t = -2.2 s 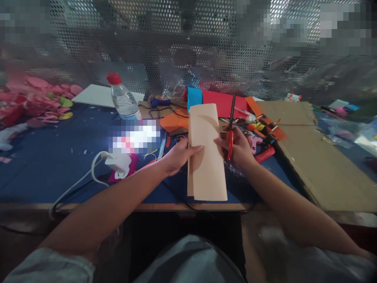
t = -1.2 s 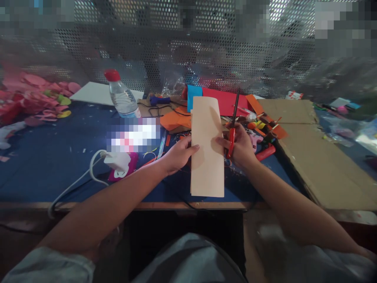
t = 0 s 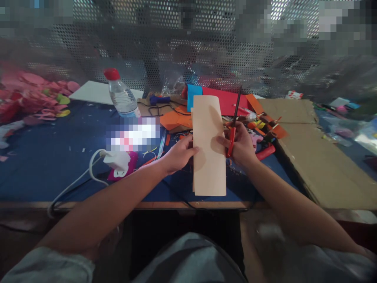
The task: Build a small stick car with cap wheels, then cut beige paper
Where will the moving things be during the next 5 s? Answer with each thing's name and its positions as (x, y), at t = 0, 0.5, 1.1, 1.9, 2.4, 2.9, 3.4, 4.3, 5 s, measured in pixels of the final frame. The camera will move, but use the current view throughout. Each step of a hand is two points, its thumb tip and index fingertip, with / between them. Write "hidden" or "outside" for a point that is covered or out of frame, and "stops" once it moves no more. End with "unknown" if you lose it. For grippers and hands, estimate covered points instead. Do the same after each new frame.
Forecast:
folded beige paper sheet: (209, 145) (209, 147) (208, 146) (203, 141) (204, 142) (206, 150) (208, 161) (210, 185) (211, 188)
left hand: (201, 148)/(206, 140) (201, 150)/(206, 142) (202, 150)/(205, 141) (196, 146)/(200, 140) (197, 147)/(200, 141) (199, 152)/(205, 142) (205, 143)/(203, 140) (199, 135)/(200, 135) (201, 136)/(200, 139)

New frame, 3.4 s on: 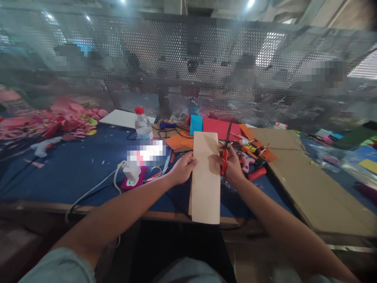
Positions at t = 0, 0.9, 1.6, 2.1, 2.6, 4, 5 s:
folded beige paper sheet: (206, 177) (208, 198) (208, 200) (210, 202) (210, 203) (209, 203) (210, 207)
left hand: (203, 160)/(203, 159) (199, 154)/(200, 155) (200, 155)/(200, 158) (201, 156)/(200, 160) stops

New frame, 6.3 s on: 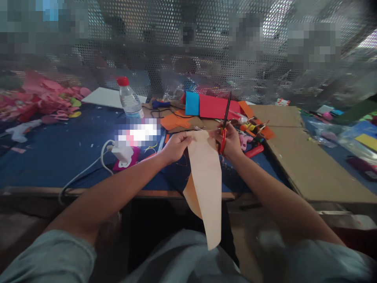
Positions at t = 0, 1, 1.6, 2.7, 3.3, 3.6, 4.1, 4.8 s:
folded beige paper sheet: (206, 185) (206, 166) (204, 158) (201, 148) (202, 150) (203, 149) (203, 147) (195, 136)
red-handled scissors: (225, 127) (228, 125) (230, 124) (222, 128) (220, 129) (221, 127) (222, 127) (214, 134)
left hand: (197, 137)/(196, 142) (196, 131)/(200, 143) (204, 154)/(205, 152) (197, 143)/(199, 142) (188, 130)/(192, 133) (191, 132)/(194, 133) (192, 130)/(192, 136) (179, 120)/(179, 129)
right hand: (209, 134)/(220, 128) (211, 134)/(223, 126) (214, 130)/(226, 125) (206, 139)/(217, 130) (205, 139)/(215, 130) (206, 138)/(216, 129) (207, 137)/(216, 129) (207, 140)/(208, 127)

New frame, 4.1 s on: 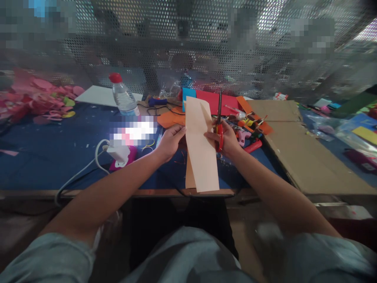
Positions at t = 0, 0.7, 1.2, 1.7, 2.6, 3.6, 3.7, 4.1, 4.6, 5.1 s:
folded beige paper sheet: (201, 145) (192, 133) (192, 134) (197, 146) (209, 184) (209, 184) (208, 184) (208, 184) (208, 184) (203, 196)
red-handled scissors: (219, 123) (211, 131) hidden hidden hidden hidden hidden hidden hidden hidden
left hand: (189, 127)/(190, 133) (175, 117)/(176, 126) (177, 117)/(178, 127) unknown
right hand: (204, 134)/(214, 126) (205, 138)/(205, 124) (204, 140)/(203, 132) (219, 119)/(204, 127) (201, 142)/(200, 137) (203, 138)/(203, 137) (203, 138)/(203, 137) (204, 140)/(202, 137) (203, 139)/(204, 137) (200, 143)/(200, 139)

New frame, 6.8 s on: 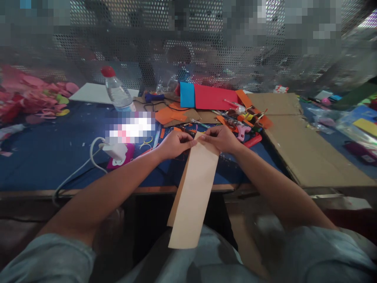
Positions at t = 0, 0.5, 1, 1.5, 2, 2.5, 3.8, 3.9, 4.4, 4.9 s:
folded beige paper sheet: (195, 187) (190, 173) (190, 170) (190, 170) (190, 170) (191, 169) (193, 163) (193, 163) stops
left hand: (201, 146)/(194, 148) (199, 157)/(196, 157) (201, 159)/(194, 162) (205, 157)/(194, 164) (206, 152)/(195, 164) (206, 155)/(196, 166) (200, 147)/(193, 160) (199, 146)/(193, 160) (198, 143)/(194, 157) (198, 142)/(194, 156)
right hand: (198, 137)/(204, 142) (203, 128)/(208, 134) (205, 127)/(210, 132) (206, 125)/(209, 130) (206, 125)/(210, 130) (205, 125)/(210, 130) (212, 121)/(215, 125) (212, 121)/(216, 125) (213, 119)/(217, 126) (214, 118)/(217, 126)

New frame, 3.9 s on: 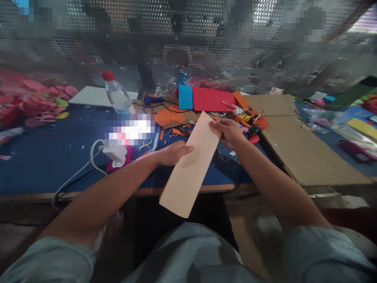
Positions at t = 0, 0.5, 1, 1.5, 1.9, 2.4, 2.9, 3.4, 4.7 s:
folded beige paper sheet: (193, 164) (192, 161) (192, 161) (192, 160) (192, 160) (193, 160) (193, 159) (194, 159) (194, 155)
left hand: (198, 147)/(192, 161) (197, 145)/(193, 158) (197, 143)/(194, 157) (197, 143)/(192, 157) (197, 143)/(193, 157) (197, 143)/(192, 158) (198, 143)/(193, 156) (197, 143)/(194, 155) (196, 140)/(198, 150)
right hand: (210, 122)/(214, 126) (211, 121)/(215, 127) (212, 120)/(215, 127) (213, 119)/(215, 126) (212, 117)/(214, 126) (210, 119)/(213, 127) (209, 118)/(213, 129) (210, 121)/(211, 131) (210, 124)/(211, 135)

